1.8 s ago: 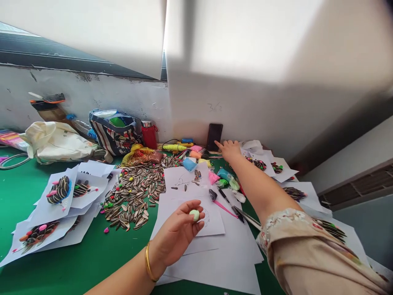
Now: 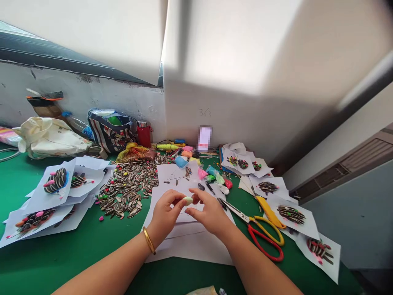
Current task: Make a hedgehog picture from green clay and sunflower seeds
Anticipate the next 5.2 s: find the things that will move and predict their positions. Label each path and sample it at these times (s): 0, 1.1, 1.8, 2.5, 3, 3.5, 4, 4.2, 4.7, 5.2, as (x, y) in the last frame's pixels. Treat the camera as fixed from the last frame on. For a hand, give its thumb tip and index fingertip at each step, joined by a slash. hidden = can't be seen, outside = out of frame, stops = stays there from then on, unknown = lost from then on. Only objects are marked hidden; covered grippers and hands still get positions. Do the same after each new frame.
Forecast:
left hand: (187, 199)/(188, 201) (192, 207)/(195, 202) (190, 204)/(193, 203) (191, 208)/(194, 196) (191, 208)/(196, 200) (191, 207)/(195, 202) (191, 207)/(193, 207) (191, 207)/(194, 200) (193, 207)/(195, 199) (191, 204)/(192, 207)
right hand: (186, 209)/(187, 192) (193, 207)/(190, 212) (190, 210)/(187, 209) (192, 209)/(188, 211) (193, 208)/(188, 211) (192, 209)/(190, 211) (191, 210)/(189, 212) (190, 208)/(186, 208) (193, 209)/(193, 214) (191, 209)/(190, 215)

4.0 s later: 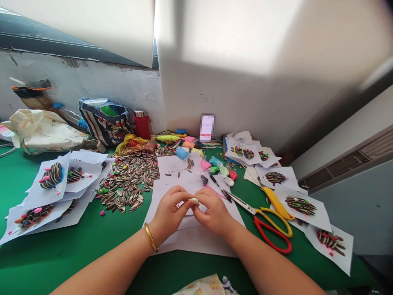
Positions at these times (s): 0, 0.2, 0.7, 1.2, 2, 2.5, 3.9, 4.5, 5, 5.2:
left hand: (194, 201)/(196, 201) (194, 201)/(197, 194) (196, 201)/(198, 192) (194, 198)/(195, 201) (194, 197)/(195, 200) (195, 198)/(193, 199) (194, 199)/(197, 192) (193, 198)/(196, 199) (191, 195)/(194, 192) (193, 197)/(193, 199)

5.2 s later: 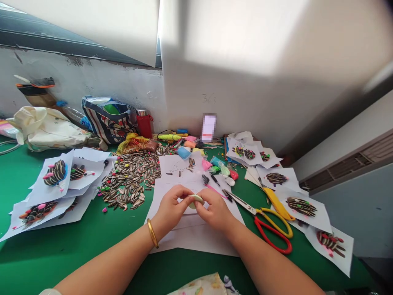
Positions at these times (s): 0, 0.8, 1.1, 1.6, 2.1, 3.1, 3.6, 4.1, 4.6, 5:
left hand: (194, 196)/(194, 198) (195, 197)/(193, 200) (195, 197)/(194, 199) (196, 199)/(195, 201) (195, 198)/(193, 199) (195, 196)/(193, 196) (194, 195)/(193, 188) (194, 194)/(193, 194) stops
right hand: (196, 202)/(195, 206) (196, 203)/(196, 208) (195, 204)/(196, 209) (195, 204)/(194, 209) (194, 202)/(193, 206) (197, 199)/(195, 200) (197, 197)/(196, 195) (199, 196)/(197, 186) (196, 198)/(196, 201) (194, 201)/(194, 204)

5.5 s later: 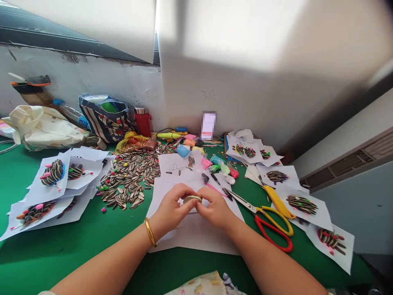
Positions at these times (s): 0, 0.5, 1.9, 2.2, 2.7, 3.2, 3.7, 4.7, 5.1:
left hand: (196, 199)/(195, 198) (195, 195)/(193, 192) (190, 191)/(191, 195) (193, 194)/(191, 197) (191, 192)/(190, 196) (194, 195)/(192, 191) (197, 198)/(194, 195) (195, 198)/(192, 200) (196, 197)/(193, 198)
right hand: (194, 201)/(196, 206) (195, 201)/(193, 203) (195, 201)/(193, 201) (194, 199)/(192, 202) (193, 201)/(191, 200) (198, 195)/(195, 197) (200, 193)/(198, 196) (199, 197)/(197, 191) (200, 195)/(200, 194)

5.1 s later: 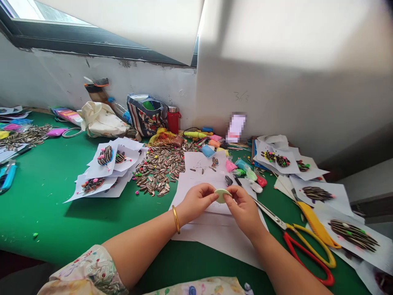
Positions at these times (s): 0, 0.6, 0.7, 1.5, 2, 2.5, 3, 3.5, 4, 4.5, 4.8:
light green clay piece: (222, 196) (221, 196) (220, 196) (221, 192) (215, 193) (222, 189) (246, 191) (234, 198) stops
small paper with hedgehog drawing: (218, 206) (218, 206) (218, 206) (218, 206) (218, 206) (218, 206) (217, 198) (217, 202) (214, 201) (213, 194) (212, 193)
thin pink pen: hidden hidden hidden hidden hidden hidden hidden (236, 191) (235, 192) (236, 187) (224, 210)
left hand: (221, 195)/(217, 196) (220, 193)/(215, 195) (217, 189)/(216, 192) (218, 190)/(216, 186) (218, 190)/(214, 191) (207, 180)/(208, 176) (203, 187)/(206, 181) (203, 186)/(204, 186) (204, 190)/(204, 184) (201, 183)/(198, 186) (200, 182)/(199, 182)
right hand: (225, 194)/(224, 193) (224, 195)/(222, 196) (223, 196)/(222, 198) (224, 193)/(222, 195) (222, 193)/(218, 191) (228, 188)/(224, 187) (249, 184)/(244, 184) (237, 192)/(233, 197) (238, 194)/(235, 193) (242, 192)/(238, 192) (225, 206)/(219, 202)

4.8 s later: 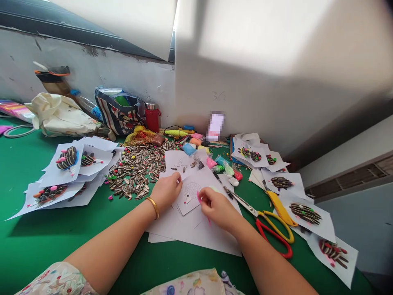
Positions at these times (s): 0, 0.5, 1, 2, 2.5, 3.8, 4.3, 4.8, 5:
light green clay piece: (213, 195) (213, 195) (213, 195) (213, 195) (213, 195) (213, 195) (214, 198) (214, 204) (216, 207)
thin pink pen: (203, 207) (195, 214) (195, 216) (195, 218) (195, 218) hidden hidden hidden hidden
left hand: (180, 182)/(180, 182) (180, 183)/(181, 183) (180, 183)/(181, 183) (180, 183)/(181, 183) (180, 183)/(181, 183) (186, 184)/(184, 179) (196, 207)/(197, 200) (194, 200)/(195, 204) (197, 206)/(196, 209)
right hand: (204, 203)/(199, 200) (198, 212)/(193, 215) (197, 212)/(191, 215) (196, 214)/(191, 216) (196, 213)/(191, 216) (213, 196)/(213, 191) (213, 194)/(214, 193) (214, 200)/(212, 199) (216, 201)/(216, 201)

